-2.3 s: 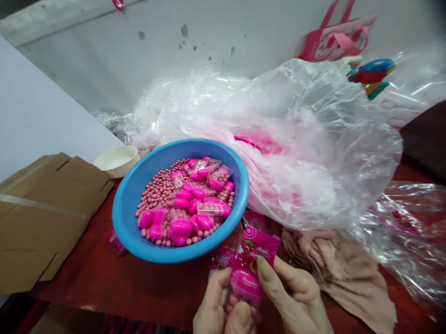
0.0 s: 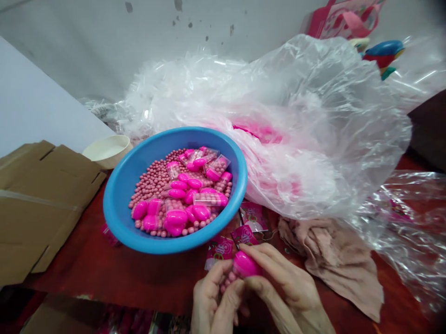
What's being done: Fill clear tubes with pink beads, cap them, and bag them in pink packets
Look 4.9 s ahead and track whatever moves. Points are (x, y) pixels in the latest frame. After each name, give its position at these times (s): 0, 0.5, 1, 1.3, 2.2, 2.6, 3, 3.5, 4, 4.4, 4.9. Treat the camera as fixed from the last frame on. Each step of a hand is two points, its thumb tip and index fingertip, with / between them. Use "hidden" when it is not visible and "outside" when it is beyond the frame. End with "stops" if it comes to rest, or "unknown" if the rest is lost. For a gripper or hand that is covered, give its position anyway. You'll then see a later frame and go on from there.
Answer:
clear bead tube with pink cap: (239, 272) (249, 282) (301, 284) (286, 264) stops
pink printed packet: (245, 238) (245, 238) (245, 238) (252, 246) (270, 268) (264, 271) (254, 256) (259, 267) (250, 272) (244, 264) (246, 276)
right hand: (249, 274)/(237, 250) (257, 289)/(258, 263) (297, 266)/(286, 257) (288, 259)/(289, 237) (321, 279)/(332, 251) (272, 269)/(271, 276) (275, 273)/(277, 260) (267, 279)/(264, 279) (264, 308)/(263, 261) (253, 287)/(255, 270) (263, 297)/(261, 304)

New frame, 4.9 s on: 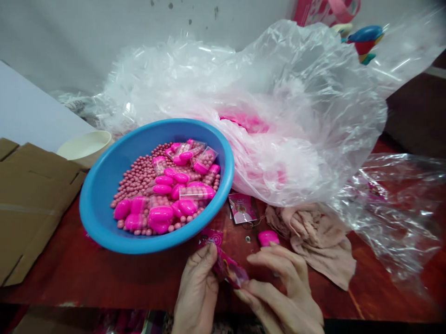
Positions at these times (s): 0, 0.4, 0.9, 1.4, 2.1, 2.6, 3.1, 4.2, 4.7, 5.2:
clear bead tube with pink cap: (271, 247) (276, 254) (271, 261) (273, 267) (275, 266) (272, 276) (266, 280) (255, 275) (252, 277) (243, 274)
pink printed packet: (230, 267) (220, 248) (229, 252) (232, 254) (232, 254) (236, 258) (234, 260) (228, 247) (228, 247) (221, 244)
left hand: (220, 244)/(219, 250) (206, 238)/(202, 239) (222, 242)/(222, 241) (225, 243)/(229, 245) (222, 243)/(221, 245) (225, 246)/(226, 246) (225, 246)/(225, 250) (245, 259)/(242, 256) (241, 263)/(242, 251) (230, 250)/(237, 249)
right hand: (250, 285)/(248, 292) (268, 253)/(278, 235) (262, 269)/(262, 246) (260, 270)/(256, 248) (265, 268)/(262, 249) (259, 281)/(257, 254) (254, 283)/(248, 258) (239, 276)/(245, 284) (236, 280)/(229, 266) (230, 277)/(227, 261)

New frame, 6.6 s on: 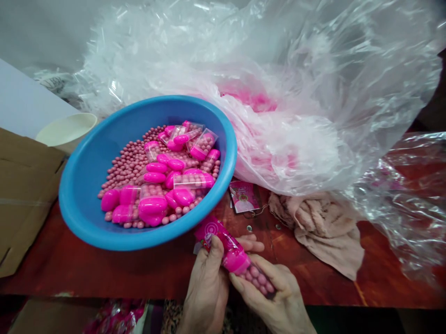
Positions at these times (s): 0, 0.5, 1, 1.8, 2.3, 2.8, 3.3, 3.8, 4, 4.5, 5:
clear bead tube with pink cap: (249, 272) (249, 273) (246, 273) (246, 267) (239, 265) (240, 260) (239, 260) (241, 261) (242, 261) (256, 251) (257, 262)
pink printed packet: (218, 238) (217, 236) (219, 239) (224, 236) (221, 235) (229, 230) (226, 230) (232, 234) (233, 236) (255, 247) (249, 244)
left hand: (215, 232)/(243, 242) (212, 229)/(238, 236) (219, 230)/(240, 241) (230, 244)/(238, 241) (225, 244)/(234, 244) (228, 243)/(240, 242) (216, 236)/(228, 238) (231, 254)/(242, 247) (239, 255)/(243, 246) (252, 253)/(266, 239) (260, 269)/(274, 246)
right hand: (230, 273)/(230, 275) (238, 272)/(235, 271) (233, 275)/(233, 286) (231, 270)/(234, 278) (227, 281)/(227, 260) (236, 267)/(225, 269) (245, 271)/(232, 279) unknown

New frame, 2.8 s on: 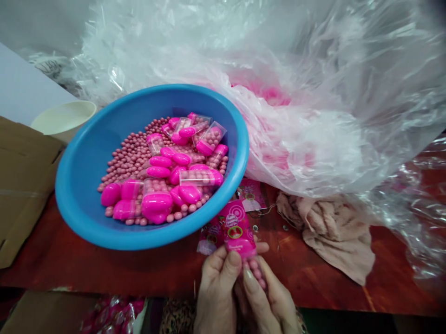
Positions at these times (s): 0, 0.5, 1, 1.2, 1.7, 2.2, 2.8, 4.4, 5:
clear bead tube with pink cap: (249, 263) (247, 262) (251, 264) (251, 263) (267, 254) (267, 265) (252, 243) (260, 312) (272, 328)
pink printed packet: (237, 230) (234, 230) (241, 235) (240, 236) (266, 250) (258, 246) (251, 241) (250, 272) (251, 291)
left hand: (236, 245)/(248, 243) (225, 236)/(236, 239) (240, 256)/(251, 249) (248, 257)/(253, 248) (260, 255)/(277, 242) (269, 273)/(285, 249) (262, 258)/(270, 234) (257, 303)/(259, 290) (237, 288)/(229, 275)
right hand: (245, 270)/(232, 270) (255, 275)/(238, 280) unknown

